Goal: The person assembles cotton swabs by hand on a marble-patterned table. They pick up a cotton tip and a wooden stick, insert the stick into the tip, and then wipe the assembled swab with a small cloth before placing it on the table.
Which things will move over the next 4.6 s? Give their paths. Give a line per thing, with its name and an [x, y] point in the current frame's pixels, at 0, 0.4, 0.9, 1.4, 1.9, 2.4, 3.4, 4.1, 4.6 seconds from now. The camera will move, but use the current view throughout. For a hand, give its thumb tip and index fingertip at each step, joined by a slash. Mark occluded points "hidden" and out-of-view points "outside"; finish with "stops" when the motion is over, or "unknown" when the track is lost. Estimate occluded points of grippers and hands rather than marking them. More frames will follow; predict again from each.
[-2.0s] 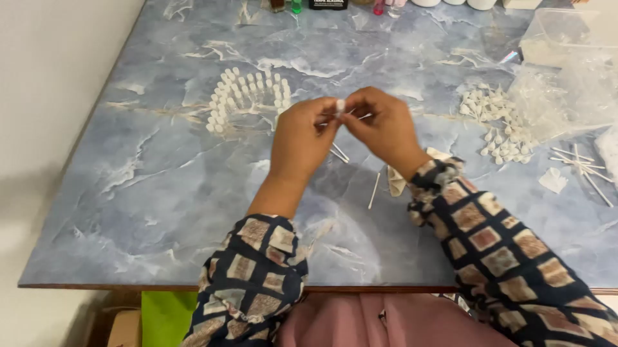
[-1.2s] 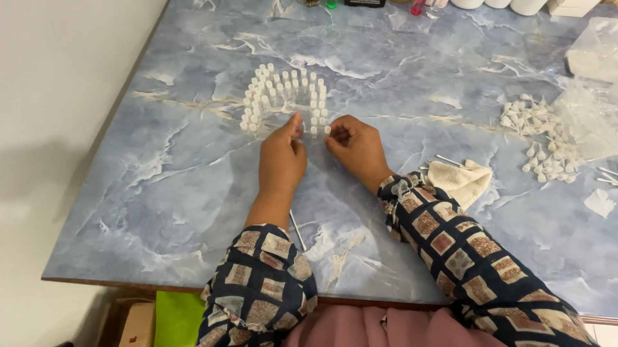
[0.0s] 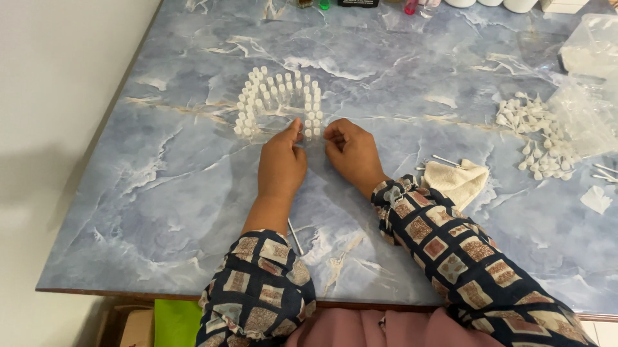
left hand: [293, 146]/[298, 119] [293, 146]/[297, 118] [295, 147]/[298, 118] [292, 147]/[296, 117] [405, 129]/[419, 95] [447, 148]/[461, 124] [449, 150]/[465, 124] outside outside
right hand: [329, 144]/[327, 136] [331, 142]/[328, 128] [332, 141]/[327, 128] [335, 139]/[328, 129] [403, 118]/[403, 101] [449, 142]/[449, 126] [449, 147]/[451, 127] outside outside

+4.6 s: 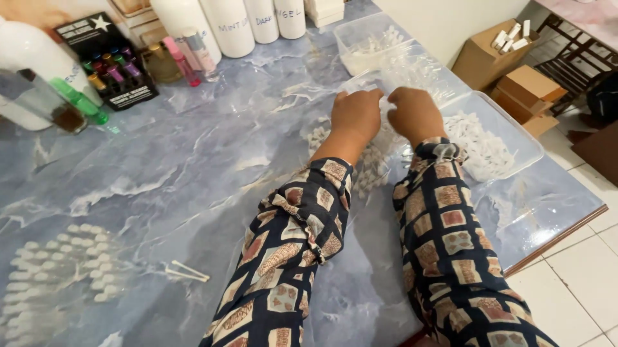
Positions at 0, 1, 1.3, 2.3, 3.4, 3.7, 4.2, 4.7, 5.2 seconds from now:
small clear uncapped vial: hidden [375, 82] [308, 117] [250, 181] [243, 183] [239, 189] [235, 188] [237, 189] [247, 190]
small cream cloth: [283, 237] [283, 237] [283, 237] [283, 237] [283, 237] [283, 237] [283, 240] [288, 221] [285, 195]
left hand: [374, 105]/[382, 99] [370, 85]/[380, 70] [305, 117]/[307, 98] [253, 189]/[240, 172] [248, 188]/[239, 173] [248, 189]/[240, 171] [245, 190]/[236, 170] [249, 190]/[239, 173] [258, 193]/[247, 174]
right hand: [393, 110]/[392, 100] [378, 92]/[371, 77] [305, 129]/[310, 101] [256, 181]/[249, 170] [252, 177]/[248, 169] [248, 183]/[237, 174] [263, 241]/[260, 225] [266, 212]/[261, 205] [267, 174]/[266, 148]

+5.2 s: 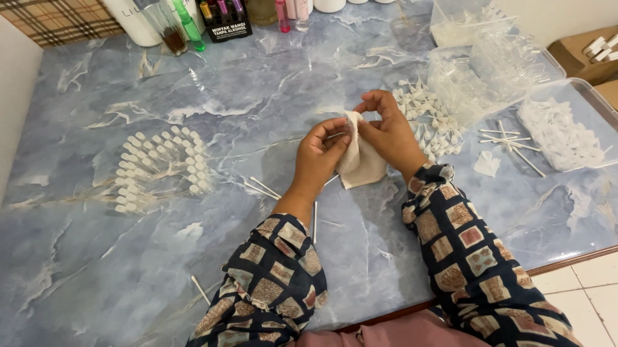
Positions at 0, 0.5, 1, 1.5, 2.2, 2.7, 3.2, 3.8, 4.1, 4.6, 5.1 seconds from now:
left hand: [348, 139]/[342, 118] [341, 135]/[336, 117] [340, 129]/[333, 115] [338, 130]/[336, 117] [339, 130]/[334, 117] [332, 127]/[328, 115] [337, 129]/[334, 117] [336, 129]/[329, 113] [333, 126]/[330, 115] [334, 125]/[332, 114] [340, 127]/[336, 119]
right hand: [360, 123]/[366, 97] [346, 127]/[347, 119] [346, 127]/[348, 121] [347, 122]/[350, 116] [345, 122]/[348, 117] [343, 123]/[345, 118] [345, 123]/[347, 119] [339, 127]/[340, 116] [340, 130]/[339, 116] stops

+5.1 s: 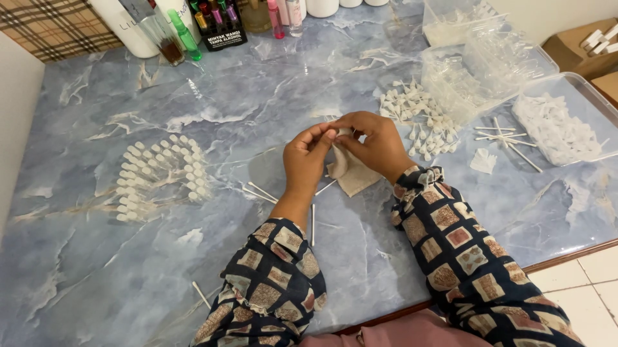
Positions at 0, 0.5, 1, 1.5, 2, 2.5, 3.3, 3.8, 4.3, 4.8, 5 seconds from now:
small clear uncapped vial: [333, 131] [330, 125] [332, 131] [329, 130] [330, 126] [326, 124] [321, 125] [312, 124] [324, 129] [331, 135] [331, 135]
white cotton swab: hidden hidden hidden hidden hidden hidden hidden [322, 164] [351, 121] [352, 133] [353, 134]
left hand: [334, 130]/[331, 122] [325, 127]/[322, 121] [332, 132]/[331, 128] [331, 132]/[329, 125] [329, 128]/[326, 122] [319, 126]/[319, 120] [320, 129]/[320, 116] [313, 128]/[313, 114] [330, 132]/[327, 117] [338, 139]/[338, 125] [340, 140]/[341, 125]
right hand: [335, 137]/[332, 123] [338, 132]/[337, 118] [337, 135]/[332, 124] [337, 136]/[332, 117] [340, 131]/[337, 116] [346, 134]/[342, 128] [333, 175]/[333, 174] [322, 164]/[322, 162] [347, 125]/[344, 118] [349, 135]/[340, 120] [355, 137]/[338, 115]

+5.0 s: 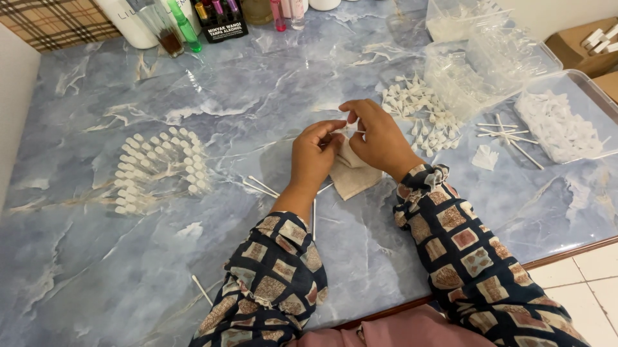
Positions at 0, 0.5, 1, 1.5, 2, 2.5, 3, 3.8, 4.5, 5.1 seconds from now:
small clear uncapped vial: [334, 132] [329, 126] [326, 134] [325, 133] stops
white cotton swab: [356, 131] [356, 122] [351, 125] [344, 125] [344, 127] [345, 131] [344, 131] [345, 133] [345, 129] [362, 126]
left hand: [343, 137]/[344, 122] [335, 131]/[331, 114] [339, 135]/[336, 118] [335, 134]/[332, 118] [335, 136]/[333, 120] [334, 138]/[333, 122] [335, 137]/[333, 122] [332, 139]/[332, 124] [335, 139]/[333, 124] [333, 134]/[329, 119]
right hand: [358, 134]/[341, 112] [359, 123]/[353, 109] [353, 125]/[350, 103] [355, 125]/[354, 122] [355, 124]/[354, 125] [354, 130]/[354, 130] [354, 129]/[354, 129] [353, 132]/[354, 131] [354, 128]/[355, 128] [360, 126]/[360, 125]

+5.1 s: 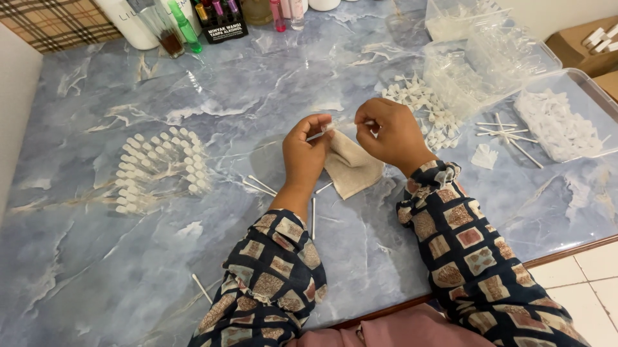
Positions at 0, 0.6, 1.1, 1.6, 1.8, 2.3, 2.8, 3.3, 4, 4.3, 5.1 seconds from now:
small clear uncapped vial: [320, 132] [319, 133] [319, 134] [321, 133] [320, 133] [334, 130] [338, 129] [334, 138] [335, 135] [337, 138] hidden
small cream cloth: [351, 167] [348, 174] [348, 174] [352, 178] [353, 184] [356, 180] stops
white cotton swab: [361, 124] [340, 160] [343, 189] [343, 189] [343, 189] [343, 189] [343, 189] [343, 189] [343, 189] [343, 189] hidden
left hand: [332, 133]/[328, 118] [332, 130]/[326, 116] [332, 132]/[325, 117] [331, 131]/[325, 115] [331, 131]/[326, 116] [337, 134]/[337, 118] [339, 136]/[337, 121] [339, 146]/[335, 132] [339, 151]/[335, 124] [343, 141]/[329, 109] [403, 117]/[407, 106]
right hand: [360, 124]/[359, 124] [338, 160]/[336, 156] [336, 156]/[336, 149] [343, 159]/[343, 152] [342, 167]/[343, 161] [347, 133]/[342, 120] [345, 131]/[341, 118] [342, 139]/[338, 127] [347, 141]/[344, 127] [381, 117]/[380, 103] [420, 108]/[417, 103]

